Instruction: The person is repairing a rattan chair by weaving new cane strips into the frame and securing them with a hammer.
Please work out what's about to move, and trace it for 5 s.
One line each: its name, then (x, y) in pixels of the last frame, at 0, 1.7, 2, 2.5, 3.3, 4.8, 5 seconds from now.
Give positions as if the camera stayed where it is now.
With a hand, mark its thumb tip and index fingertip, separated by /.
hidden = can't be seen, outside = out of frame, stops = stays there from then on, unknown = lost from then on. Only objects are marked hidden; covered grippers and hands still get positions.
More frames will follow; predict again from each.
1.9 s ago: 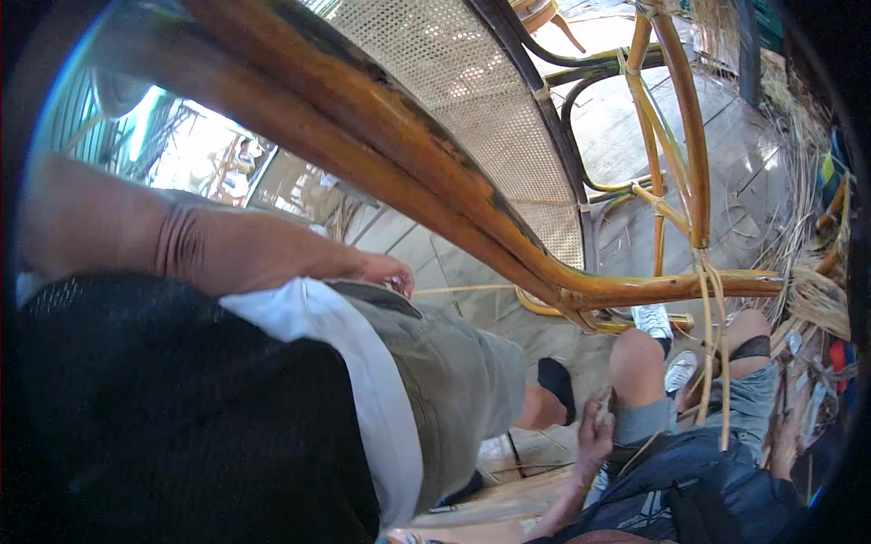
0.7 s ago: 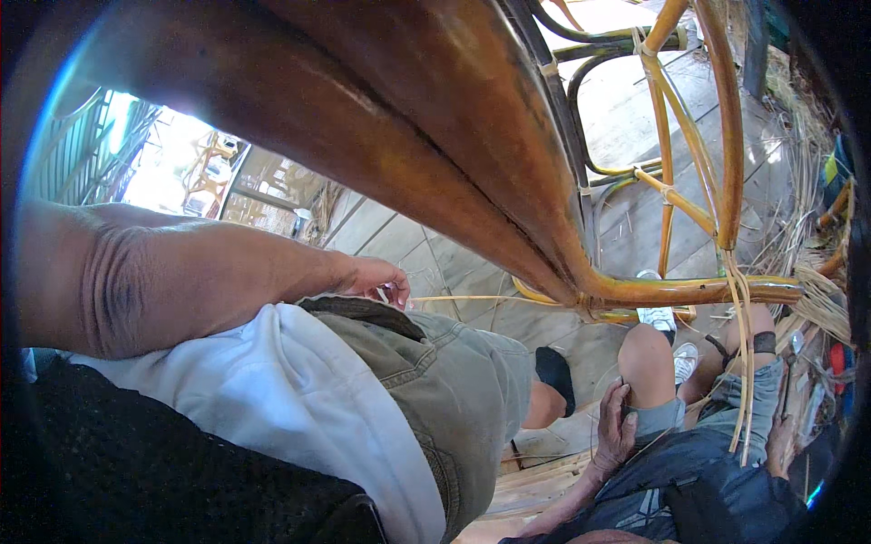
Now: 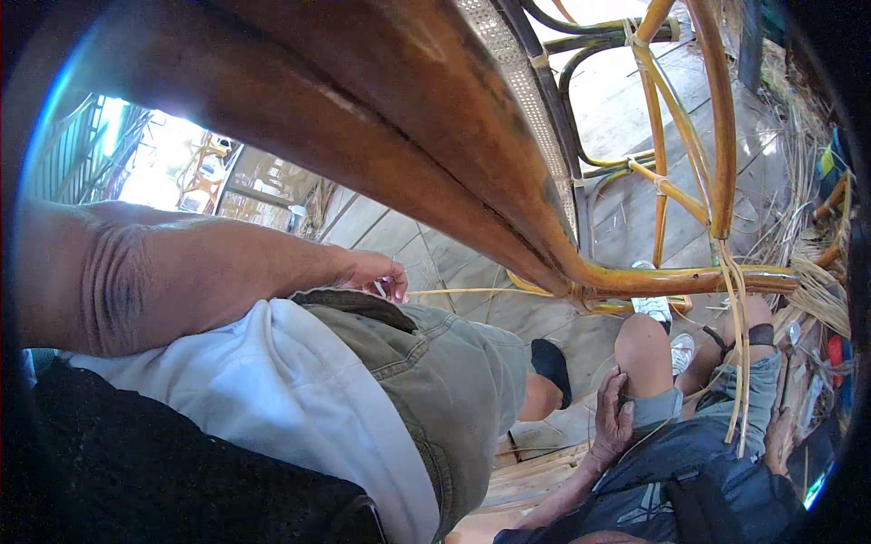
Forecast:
black-handled pruning shears: hidden (778, 448) (772, 397) (700, 412) (791, 378) (760, 459) (760, 459)
short cane strip: hidden hidden hidden (698, 390) hidden (775, 348) (779, 361)
left hand: (333, 327)/(349, 312) (731, 353)/(719, 328) (705, 424)/(701, 401) (686, 428)/(688, 426) (783, 388)/(785, 358) (773, 349)/(771, 354) (782, 356)/(778, 359)
right hand: (755, 371)/(767, 370) (794, 434)/(796, 421) (774, 408)/(768, 391) (708, 428)/(707, 405) (789, 379)/(781, 368) (753, 464)/(761, 459) (761, 460)/(770, 453)

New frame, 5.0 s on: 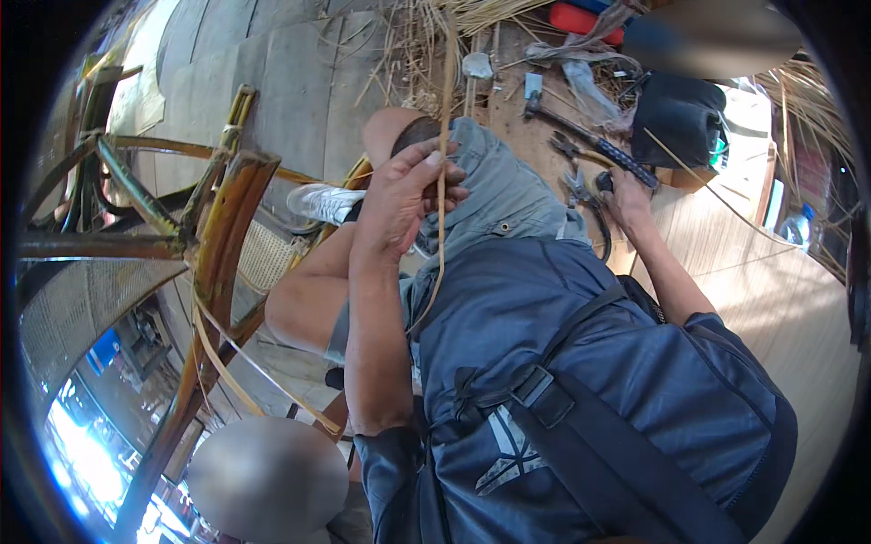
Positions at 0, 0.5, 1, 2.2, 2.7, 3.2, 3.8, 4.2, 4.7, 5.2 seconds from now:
short cane strip: (445, 150) (412, 136) (209, 228) (377, 166) (419, 167) (432, 170) (404, 190) (418, 202) (415, 238) (413, 225)
dark-bladed knife: (604, 181) (604, 181) (604, 181) (604, 181) (602, 194) (563, 196) (461, 206) (400, 256) (418, 264) (418, 252)
left hand: (435, 147)/(449, 143) (422, 210)/(422, 199) (323, 311)/(322, 300) (371, 228)/(384, 228) (417, 215)/(421, 221) (421, 225)/(418, 233) (415, 246)/(406, 241) (418, 267)/(412, 260) (413, 300)/(418, 298) (408, 290)/(410, 287)
right hand: (605, 189)/(612, 171) (407, 95)/(401, 99) (167, 206)/(175, 193) (597, 136)/(596, 134) (598, 202)/(599, 181) (612, 203)/(625, 181) (484, 211)/(471, 187) (419, 276)/(410, 258) (423, 283)/(420, 268) (424, 278)/(417, 258)

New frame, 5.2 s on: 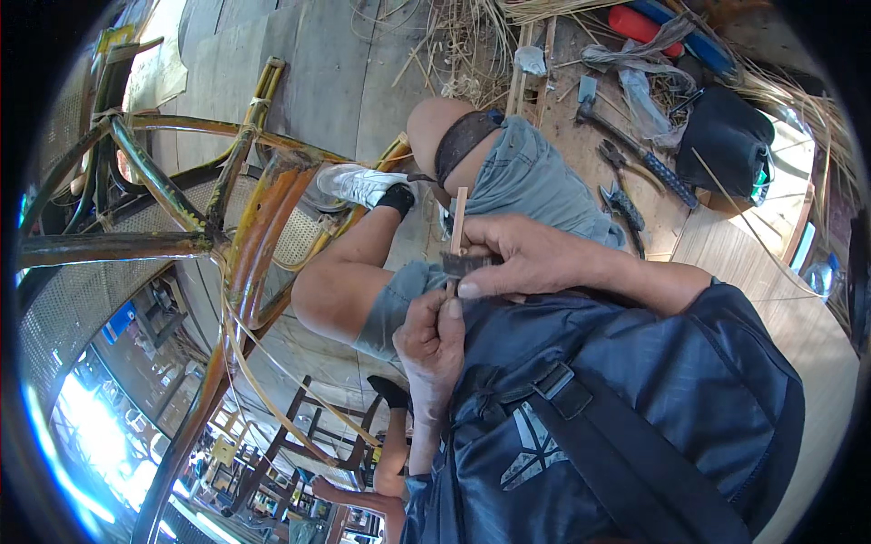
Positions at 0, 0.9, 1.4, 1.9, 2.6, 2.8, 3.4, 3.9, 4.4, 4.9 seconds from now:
short cane strip: (457, 231) (467, 272) (455, 241) (447, 345) (446, 184) (467, 155) (549, 104) (539, 99) (536, 90) (539, 85)
dark-bladed knife: (464, 265) (476, 240) (467, 273) (555, 239) (608, 152) hidden hidden hidden hidden hidden
yellow-handled pliers: (621, 163) (621, 163) (621, 163) (621, 163) hidden hidden hidden (616, 175) (619, 177) (652, 161)
silver-blue strip of nails: (587, 90) (587, 90) (587, 90) (587, 90) (587, 90) (587, 90) (575, 126) (555, 126) (566, 124) (551, 119)
left hand: (448, 299)/(450, 294) (464, 309)/(459, 314) (454, 293)/(457, 299) (439, 370)/(439, 370) (443, 217)/(436, 180) (474, 158)/(465, 135) (568, 111)/(561, 118) (555, 117)/(555, 122) (558, 115)/(554, 134) (555, 102)/(556, 110)
right hand: (470, 295)/(460, 267) (479, 256)/(474, 237) (468, 300)/(457, 273) (513, 167)/(511, 170) (614, 134)/(614, 126) (600, 118)/(605, 107) (587, 115)/(583, 114) (631, 202)/(631, 195) (632, 186)/(634, 167) (655, 140)/(638, 131)

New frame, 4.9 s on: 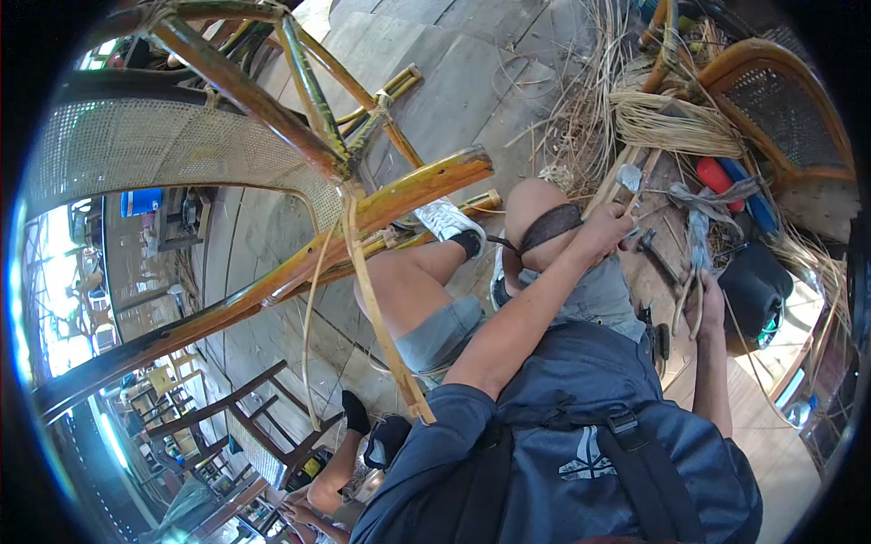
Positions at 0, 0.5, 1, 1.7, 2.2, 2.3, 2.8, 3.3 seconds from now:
short cane strip: (633, 201) (626, 200) (626, 205) (627, 204) (630, 207) (631, 208) (632, 214) (633, 220)
yellow-handled pliers: (690, 292) (650, 256) (648, 252) (648, 248) (647, 254) (652, 262) (658, 291) (647, 290)
silver-blue strip of nails: (631, 231) (625, 231) (623, 235) (624, 234) (625, 237) (630, 238) (651, 244) (634, 269)
left hand: (639, 219)/(636, 226) (631, 216)/(627, 225) (632, 219)/(629, 228) (633, 219)/(627, 227) (636, 223)/(631, 233) (632, 232)/(628, 239) (651, 256)/(643, 251) (635, 238)/(626, 249)
right hand: (699, 275)/(688, 265) (653, 284)/(655, 272) (653, 277)/(655, 266) (657, 275)/(657, 265) (645, 278)/(650, 271) (649, 288)/(653, 280) (658, 308)/(661, 299) (661, 316)/(662, 298)

